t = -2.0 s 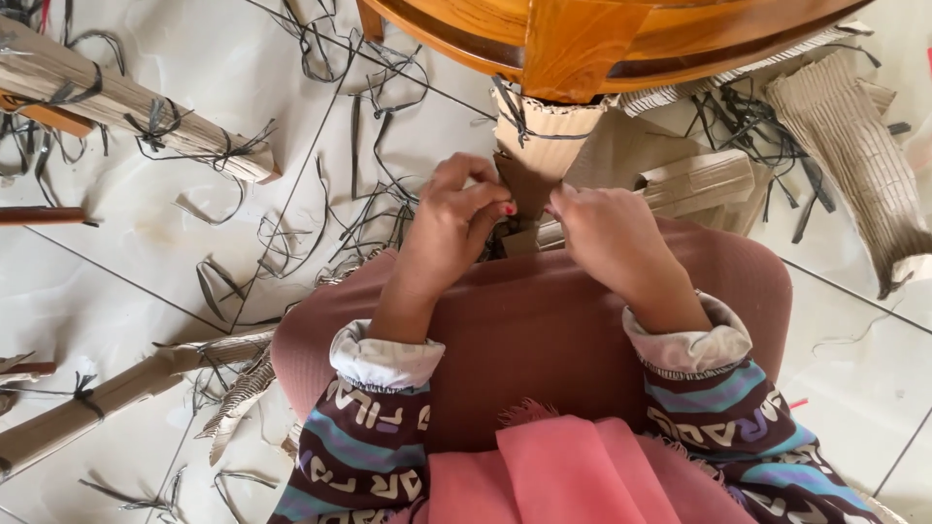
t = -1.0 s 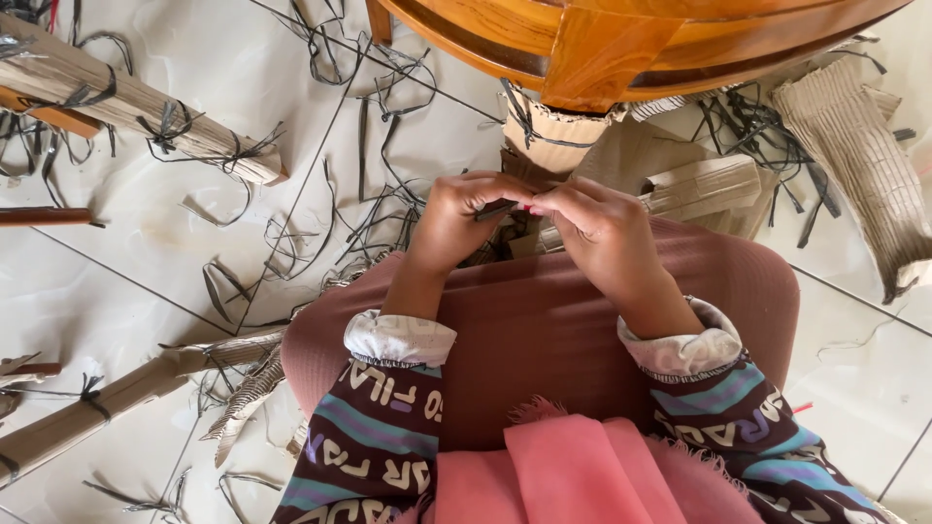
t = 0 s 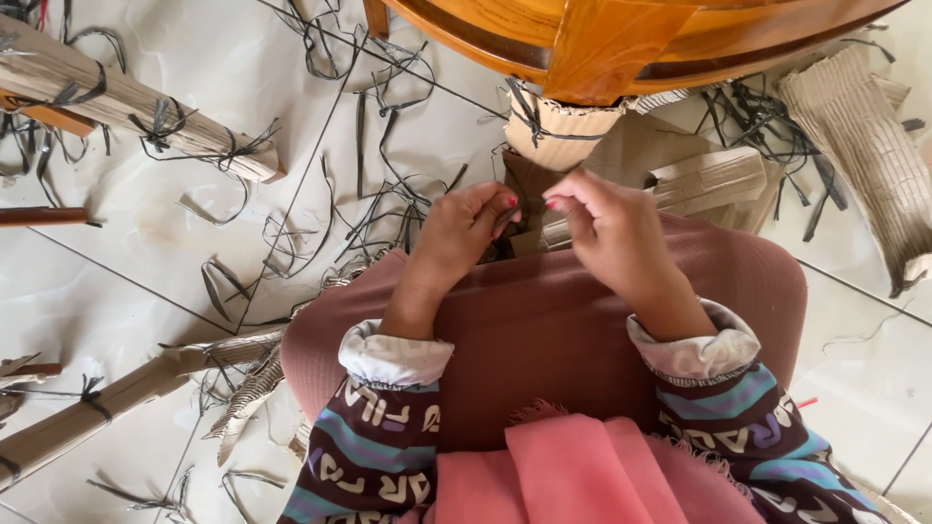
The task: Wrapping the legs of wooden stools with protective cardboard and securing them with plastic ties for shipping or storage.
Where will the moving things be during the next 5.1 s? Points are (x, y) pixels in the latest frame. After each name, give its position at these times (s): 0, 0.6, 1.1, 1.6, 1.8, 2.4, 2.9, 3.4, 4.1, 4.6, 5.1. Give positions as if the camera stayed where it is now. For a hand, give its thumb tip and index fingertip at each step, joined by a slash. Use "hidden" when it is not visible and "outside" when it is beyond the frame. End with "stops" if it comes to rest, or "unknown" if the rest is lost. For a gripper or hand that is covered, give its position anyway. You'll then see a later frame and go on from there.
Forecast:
black plastic tie: (530, 204) (554, 174) (540, 169) (553, 164) (564, 166) (557, 165) (562, 160) (594, 166) (582, 172) (576, 180) (580, 191)
left hand: (508, 195)/(517, 217) (489, 172)/(494, 183) (499, 165)/(519, 191) (521, 187)/(527, 212) (559, 185)/(575, 219) (535, 180)/(547, 169) (578, 173)/(590, 179) (580, 171)/(575, 167) (577, 182)/(579, 178) (564, 194)/(585, 171) (575, 227)/(585, 165)
right hand: (549, 196)/(548, 199) (616, 139)/(610, 155) (579, 196)/(569, 202) (598, 143)/(593, 160) (599, 137)/(591, 155) (603, 141)/(596, 152) (598, 138)/(589, 152) (613, 182)/(610, 196) (597, 174)/(596, 180) (577, 172)/(592, 168) (574, 180)/(571, 180)

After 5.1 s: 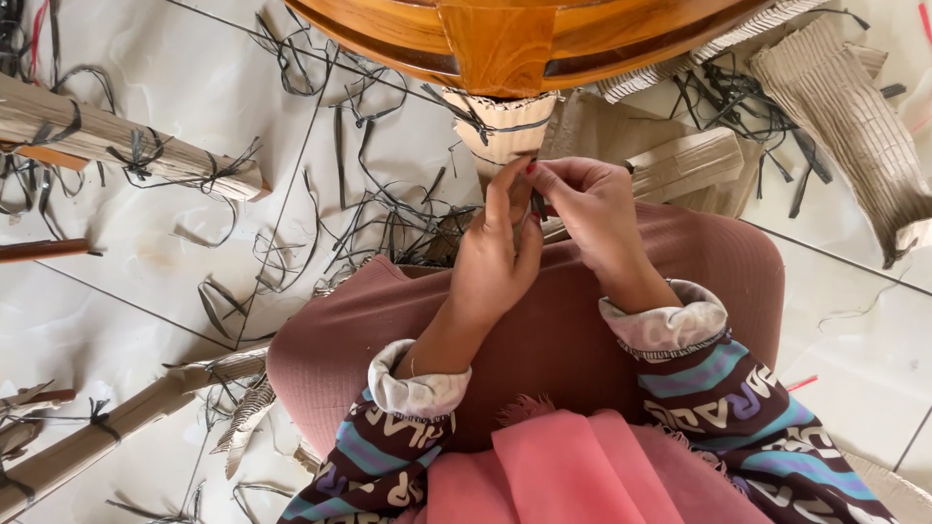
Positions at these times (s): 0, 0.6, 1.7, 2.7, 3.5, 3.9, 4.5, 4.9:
black plastic tie: (533, 182) (529, 180) (516, 157) stops
black plastic tie: hidden hidden hidden (411, 211) (420, 197) (522, 205) (576, 117) (463, 148)
left hand: (527, 217)/(526, 155) (521, 182)/(501, 159) (518, 276)/(508, 277) (529, 289)/(529, 292) (503, 279)/(501, 261) (486, 270)/(479, 247) (475, 191)/(470, 183) (469, 149)/(472, 135)
right hand: (532, 171)/(529, 172) (531, 174)/(527, 176) (532, 252)/(533, 244) (416, 225)/(406, 204) (426, 208)/(422, 189) (529, 203)/(528, 215) (563, 121)/(554, 114) (553, 125)/(551, 125)

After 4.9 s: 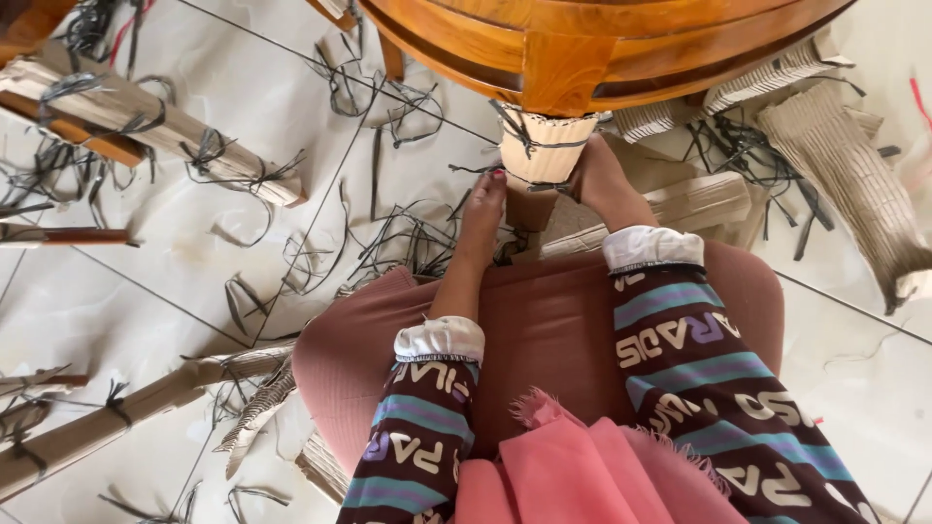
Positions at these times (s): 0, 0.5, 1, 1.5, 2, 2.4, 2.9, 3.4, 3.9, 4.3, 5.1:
black plastic tie: (492, 170) (482, 191) (530, 214) (535, 219) (530, 216) (532, 208) (533, 217) (546, 188) (566, 194) (568, 193) (568, 214)
left hand: (499, 170)/(500, 160) (481, 188)/(488, 184) (527, 207)/(525, 210) (535, 218)/(530, 213) (525, 203)/(528, 206) (522, 203)/(516, 197) (521, 214)/(523, 209) (519, 197)/(519, 192) (541, 208)/(545, 205) (554, 208)/(554, 205) (573, 206)/(564, 206)
right hand: (577, 157)/(575, 157) (578, 180)/(574, 180) (549, 225)/(543, 224) (542, 224)/(544, 216) (536, 232)/(538, 217) (539, 216)/(538, 209) (538, 227)/(544, 218) (571, 200)/(569, 186) (575, 186)/(571, 173) (579, 191)/(576, 183) (577, 229)/(570, 223)

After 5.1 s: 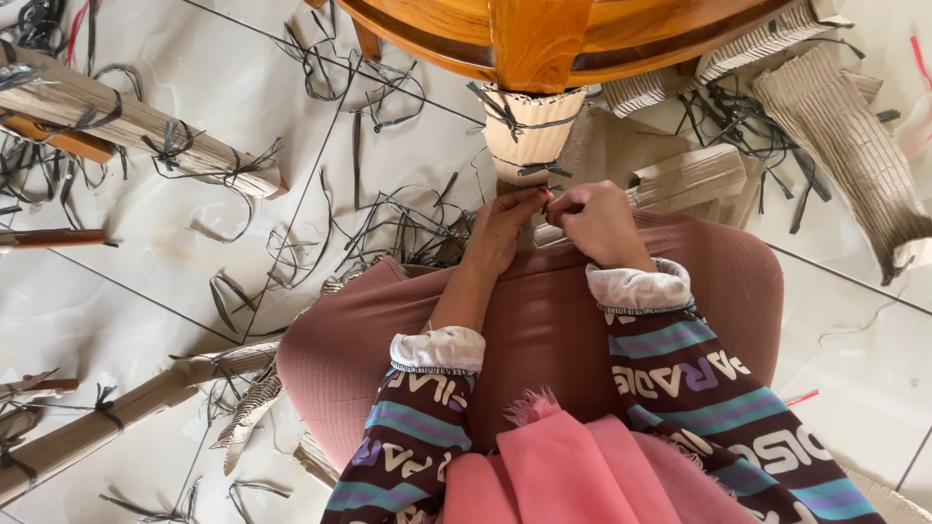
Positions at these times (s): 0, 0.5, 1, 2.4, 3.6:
black plastic tie: (548, 199) (544, 193) (547, 188) (536, 194) (544, 171)
left hand: (551, 191)/(544, 191) (549, 188)/(541, 192) (549, 193)/(541, 187) (533, 193)/(532, 192) (506, 188)/(508, 188)
right hand: (556, 215)/(549, 208) (549, 200)/(550, 195) (549, 193)/(550, 186) (540, 197)/(543, 188) (565, 165)/(571, 156)

